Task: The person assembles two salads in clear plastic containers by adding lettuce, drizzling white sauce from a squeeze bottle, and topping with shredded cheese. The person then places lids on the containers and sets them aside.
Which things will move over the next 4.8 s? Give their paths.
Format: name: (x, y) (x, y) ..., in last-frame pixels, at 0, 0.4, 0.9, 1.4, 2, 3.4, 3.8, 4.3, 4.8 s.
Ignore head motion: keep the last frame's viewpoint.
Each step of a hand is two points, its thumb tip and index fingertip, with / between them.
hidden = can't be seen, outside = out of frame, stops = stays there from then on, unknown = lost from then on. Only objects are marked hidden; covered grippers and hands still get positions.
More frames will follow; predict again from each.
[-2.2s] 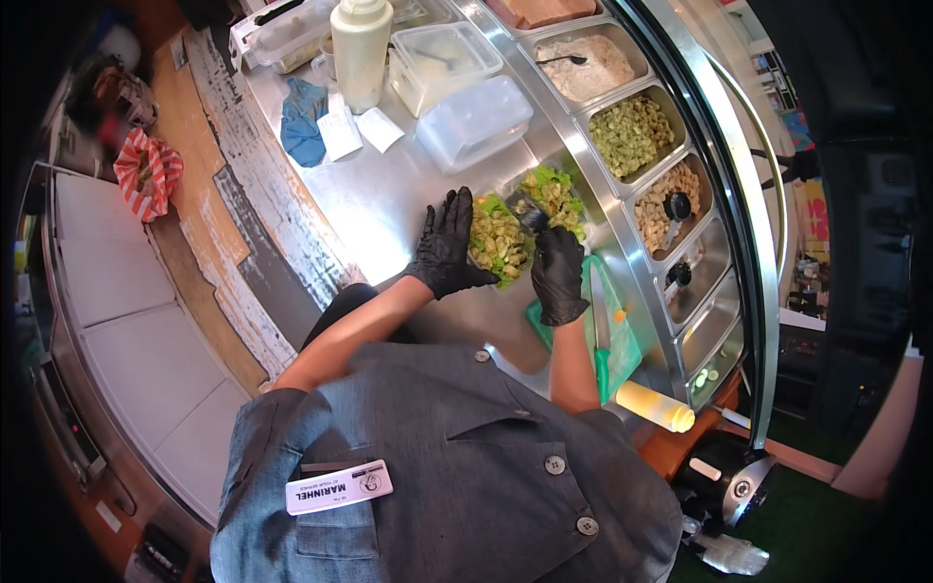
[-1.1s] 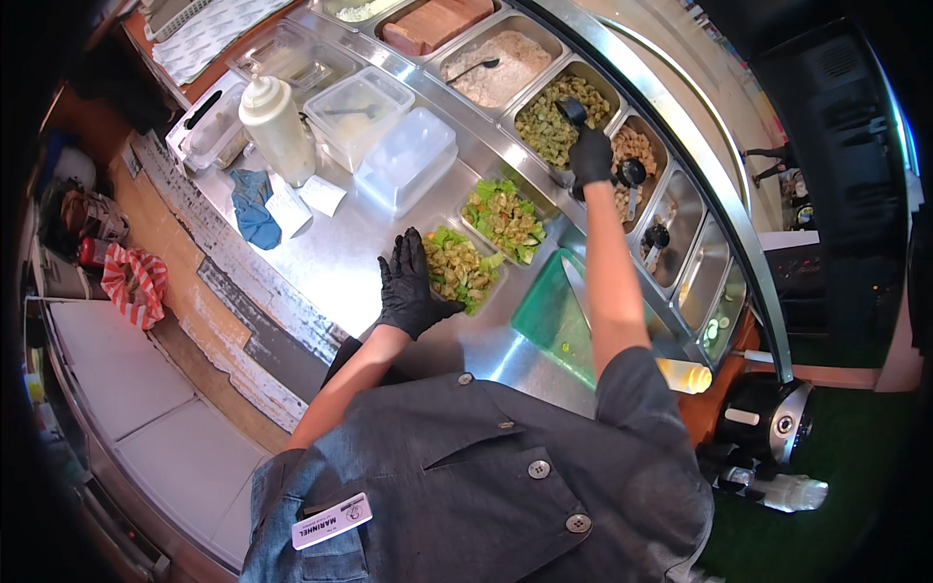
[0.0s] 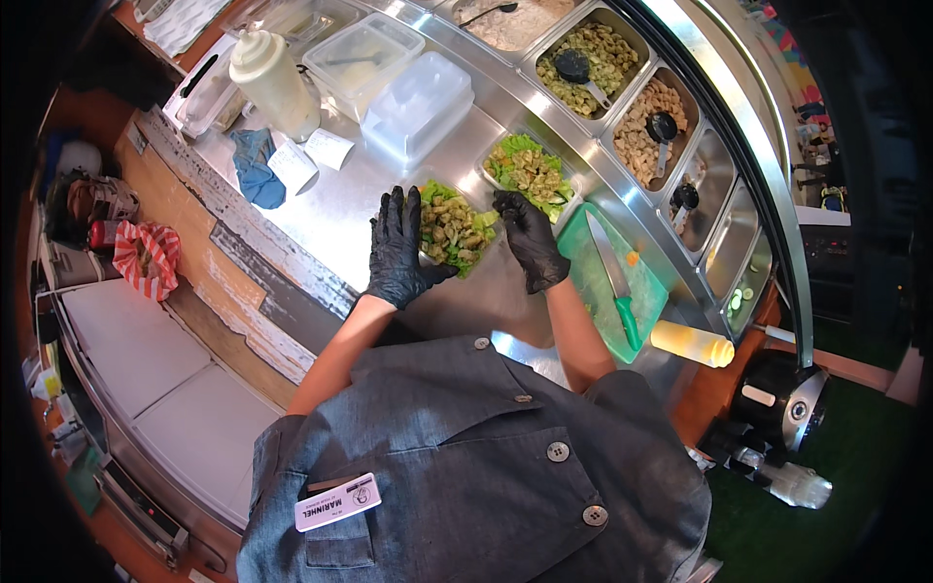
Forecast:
left hand: (446, 270)/(413, 191) (447, 269)/(415, 190) (447, 254)/(408, 183) (425, 212)/(404, 167) (199, 256)/(159, 263) (166, 525)/(182, 543) (158, 515)/(176, 529) (175, 506)/(181, 523) (173, 477)/(183, 502)
right hand: (505, 212)/(498, 200) (481, 241)/(474, 202) (551, 224)/(534, 211) (612, 279)/(602, 253) (538, 214)/(515, 188) (77, 383)/(85, 388) (92, 379)/(98, 385) (95, 405)/(90, 395) (96, 457)/(90, 458)

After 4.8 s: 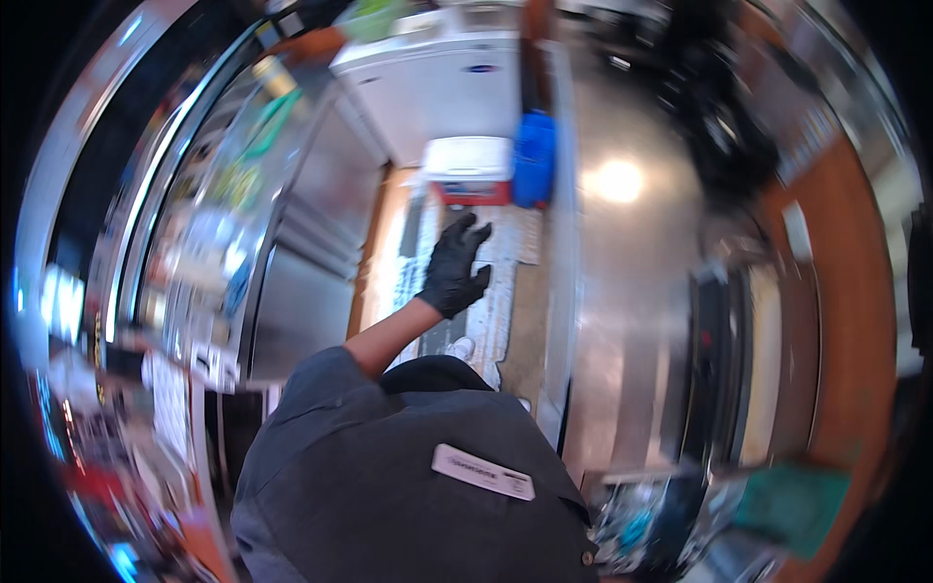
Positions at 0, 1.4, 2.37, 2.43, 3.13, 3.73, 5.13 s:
large white sauce squeeze bottle: hidden (157, 223) (251, 93) (252, 90) (250, 116) (250, 120) (221, 135)
left hand: (483, 267)/(487, 229) (165, 209)/(142, 219) (180, 185)/(168, 192) (178, 188)/(166, 195) (233, 207)/(229, 211) (238, 206)/(232, 208) (224, 208)/(211, 212)
right hand: (726, 503)/(738, 516) (188, 169)/(185, 191) (239, 109)/(239, 90) (241, 112)/(238, 93) (244, 119)/(243, 101) (243, 130)/(244, 110) (215, 144)/(213, 132)

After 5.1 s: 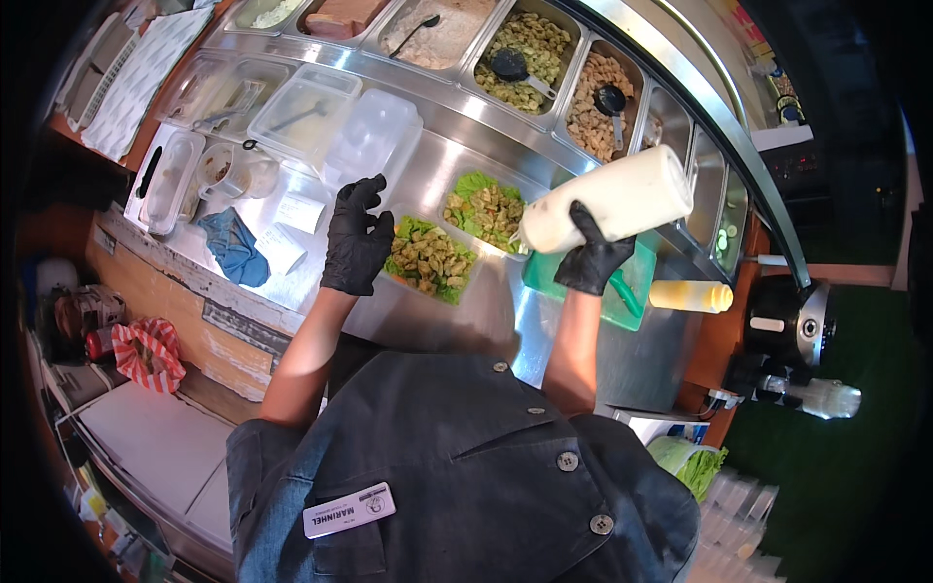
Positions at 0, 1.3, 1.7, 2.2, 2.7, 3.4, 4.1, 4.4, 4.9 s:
large white sauce squeeze bottle: (606, 201) (707, 312) (665, 264) (648, 235) (597, 200) (577, 185) (587, 151) (598, 173) (630, 254)
left hand: (384, 216)/(384, 179) (650, 297)/(689, 266) (608, 270)/(620, 247) (604, 259)/(634, 212) (548, 221)/(579, 186) (528, 204)/(549, 166) (536, 175)/(549, 145) (546, 195)/(575, 158) (561, 254)/(622, 208)
right hand: (581, 195)/(628, 182) (627, 249)/(660, 239) (630, 238)/(662, 226) (611, 243)/(644, 231) (565, 206)/(599, 185) (533, 183)/(571, 155) (538, 166)/(575, 145) (548, 187)/(589, 163) (595, 246)/(644, 244)

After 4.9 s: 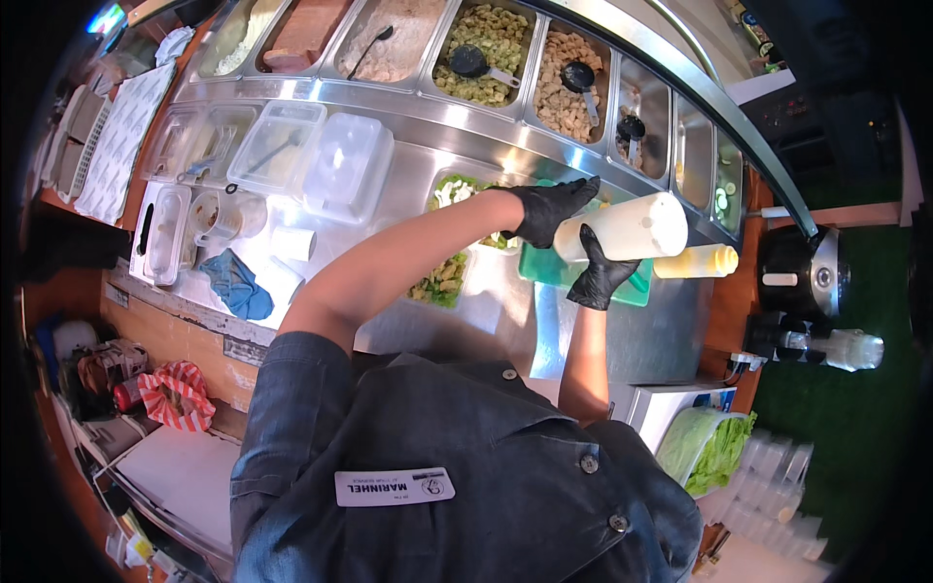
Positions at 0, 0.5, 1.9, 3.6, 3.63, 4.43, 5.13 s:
large white sauce squeeze bottle: (621, 230) (582, 156) (563, 243) (600, 255) (594, 260) (517, 271) (489, 249)
left hand: (548, 243)/(603, 185) (534, 187)/(554, 156) (516, 279)/(543, 235) (519, 267)/(560, 208) (515, 283)/(554, 227) (464, 290)/(493, 243) (438, 263)/(460, 224)
right hand: (584, 228)/(635, 218) (537, 178)/(576, 152) (515, 262)/(563, 230) (558, 261)/(610, 235) (551, 273)/(600, 244) (475, 266)/(539, 230) (445, 252)/(503, 213)

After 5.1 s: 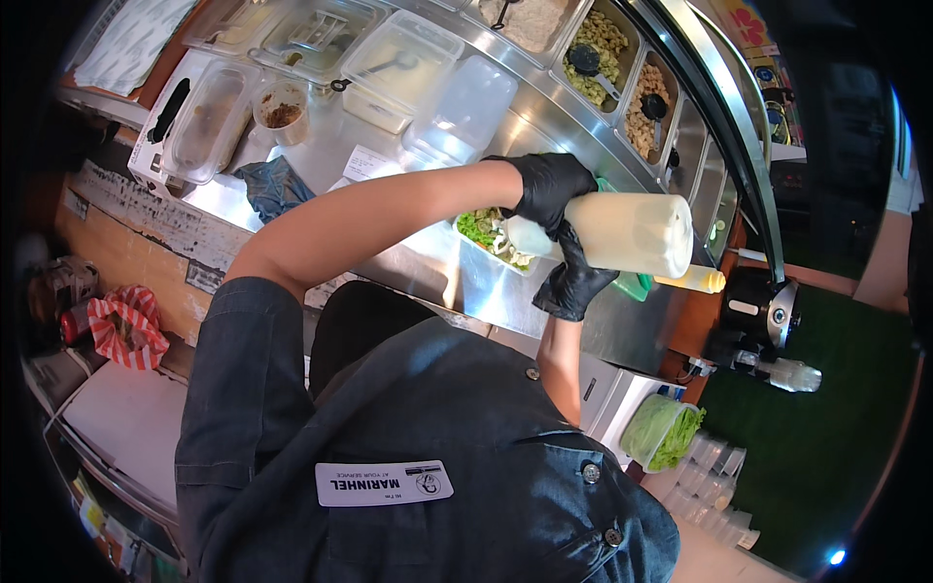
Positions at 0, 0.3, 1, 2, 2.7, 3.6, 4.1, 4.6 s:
large white sauce squeeze bottle: (605, 232) (689, 241) (658, 258) (606, 211) (602, 225) (670, 238) (670, 252) (670, 248)
left hand: (560, 232)/(582, 204) (610, 245)/(677, 180) (590, 221)/(611, 197) (559, 225)/(571, 190) (560, 234)/(570, 204) (621, 251)/(660, 213) (634, 179)/(634, 168) (627, 251)/(627, 237)
right hand: (565, 224)/(616, 206) (650, 232)/(682, 223) (636, 239)/(675, 254) (563, 214)/(614, 198) (563, 223)/(613, 209) (649, 226)/(672, 225) (692, 252)/(695, 245) (702, 257)/(687, 232)

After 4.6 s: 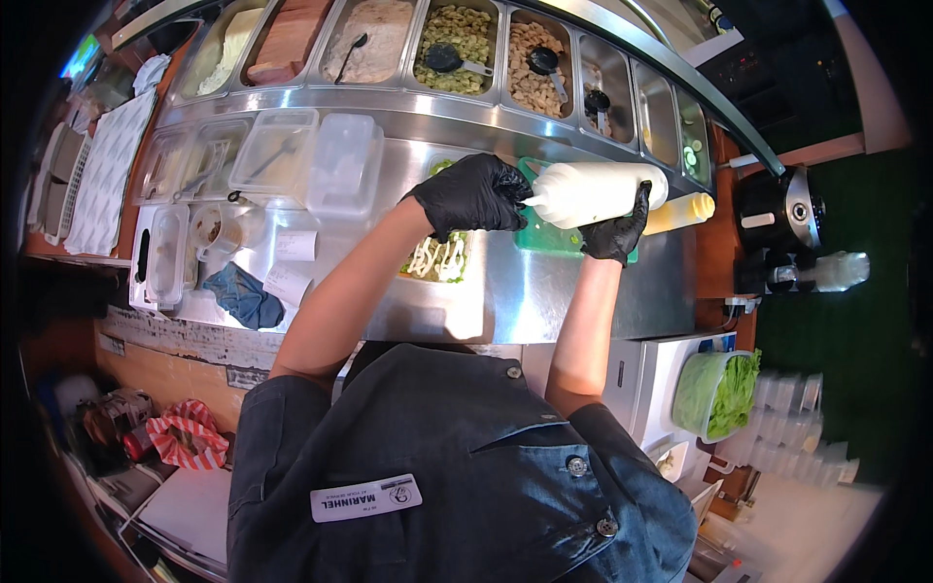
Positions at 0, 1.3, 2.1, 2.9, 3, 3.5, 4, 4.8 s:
large white sauce squeeze bottle: (595, 194) (610, 206) (615, 197) (615, 202) (580, 202) (489, 202) stops
left hand: (523, 221)/(526, 207) (526, 216)/(527, 205) (464, 198)/(471, 182) (421, 233)/(409, 233) (419, 223)/(408, 223) (456, 239)/(473, 179) (462, 224)/(472, 187) (463, 223)/(467, 198)
right hand: (649, 186)/(624, 167) (668, 207)/(648, 183) (594, 190)/(654, 191) (569, 207)/(624, 193) (544, 217)/(592, 187) (463, 219)/(500, 182) (465, 213)/(505, 179) (476, 214)/(509, 184)

